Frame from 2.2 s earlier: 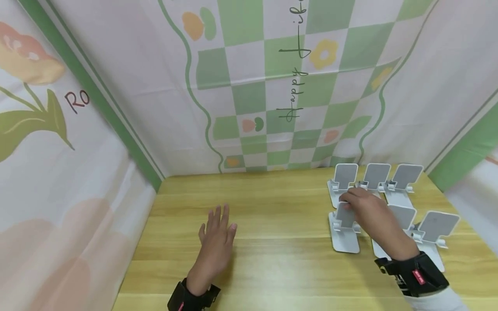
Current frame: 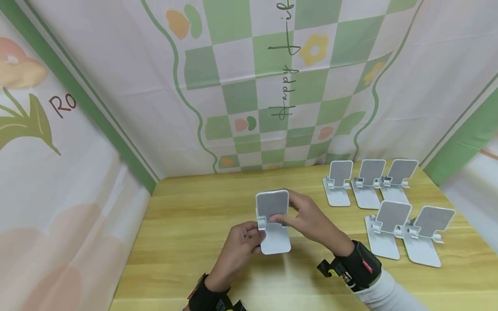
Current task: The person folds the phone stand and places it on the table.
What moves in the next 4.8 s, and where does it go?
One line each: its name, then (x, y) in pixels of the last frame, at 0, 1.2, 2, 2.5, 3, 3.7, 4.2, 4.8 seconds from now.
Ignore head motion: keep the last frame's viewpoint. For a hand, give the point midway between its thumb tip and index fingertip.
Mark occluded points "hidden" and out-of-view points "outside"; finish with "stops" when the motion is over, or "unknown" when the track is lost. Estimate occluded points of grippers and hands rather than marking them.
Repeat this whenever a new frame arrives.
white folding phone stand: (273, 223) (276, 226) (272, 226) (263, 221) (257, 212) (253, 213) (258, 214) (261, 214)
left hand: (275, 231) (277, 235) (274, 231) (266, 223) (259, 217) (254, 214) (258, 216) (257, 211)
right hand: (278, 210) (279, 209) (276, 201) (272, 213) (266, 225) (270, 215) (277, 208) (279, 209)

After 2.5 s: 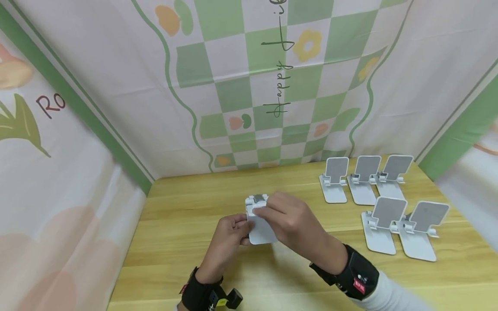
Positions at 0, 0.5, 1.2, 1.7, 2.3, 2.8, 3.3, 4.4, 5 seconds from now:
white folding phone stand: (259, 219) (253, 211) (248, 211) (253, 212) (256, 212) (257, 213) (256, 214) (249, 212) (208, 211)
left hand: (262, 222) (255, 216) (250, 213) (254, 215) (253, 210) (258, 213) (257, 216) (256, 210) (214, 208)
right hand: (267, 212) (261, 224) (266, 214) (273, 206) (275, 207) (275, 209) (274, 214) (263, 221) (309, 206)

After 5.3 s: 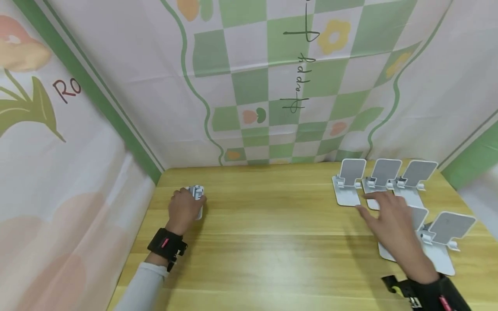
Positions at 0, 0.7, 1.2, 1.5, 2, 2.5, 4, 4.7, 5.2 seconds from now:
white folding phone stand: (198, 198) (192, 199) (192, 199) (192, 199) (185, 209) stops
white folding phone stand: (405, 227) (405, 227) (394, 236) (395, 237) (364, 224) (303, 223) (285, 218) (286, 221) (288, 221)
left hand: (203, 198) (198, 208) (198, 206) (198, 206) (234, 195) (286, 217) (286, 222) stops
right hand: (371, 203) (414, 212) (414, 212) (413, 212) (386, 198) (322, 189) (293, 202) (292, 204) (294, 198)

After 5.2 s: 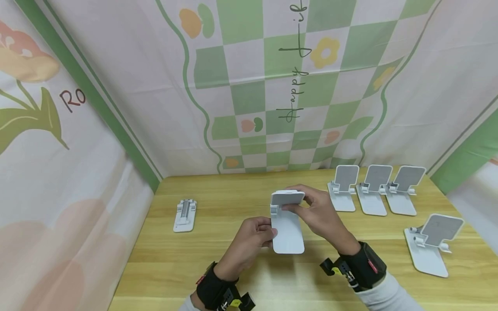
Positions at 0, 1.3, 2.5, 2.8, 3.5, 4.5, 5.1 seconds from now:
white folding phone stand: (287, 221) (269, 209) (269, 212) (269, 212) (270, 214) (268, 216) (263, 215)
left hand: (286, 227) (267, 210) (266, 212) (266, 212) (268, 212) (266, 214) (277, 223)
right hand: (291, 202) (279, 218) (288, 203) (288, 205) (289, 208) (286, 213) (280, 219)

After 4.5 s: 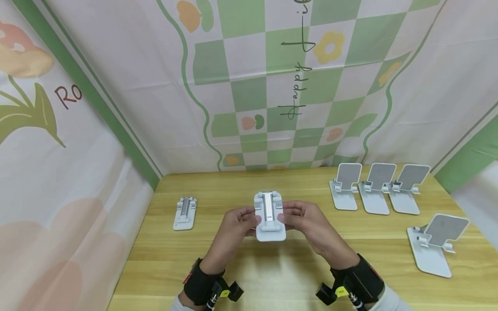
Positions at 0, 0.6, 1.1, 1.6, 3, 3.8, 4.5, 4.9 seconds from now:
white folding phone stand: (269, 216) (264, 215) (249, 214) (211, 206) (210, 207) (208, 213) stops
white folding phone stand: (436, 244) (436, 244) (436, 244) (436, 244) hidden (344, 229) (291, 234) (293, 231)
left hand: (267, 213) (279, 223) (258, 225) (223, 218) (219, 215) (263, 216) (287, 229) (286, 228)
right hand: (288, 212) (281, 218) (295, 217) (398, 200) unknown

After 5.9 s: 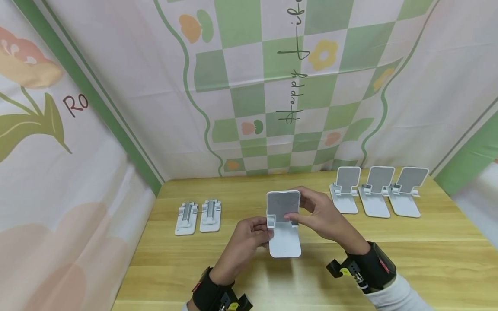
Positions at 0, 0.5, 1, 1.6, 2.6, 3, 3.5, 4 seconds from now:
white folding phone stand: (284, 224) (285, 224) (280, 225) (276, 228) (268, 214) (268, 216) (270, 218) (270, 220)
left hand: (282, 228) (283, 229) (279, 226) (275, 223) (266, 215) stops
right hand: (292, 208) (291, 204) (286, 199) (283, 209) (276, 227) (288, 201) (287, 207) (287, 211)

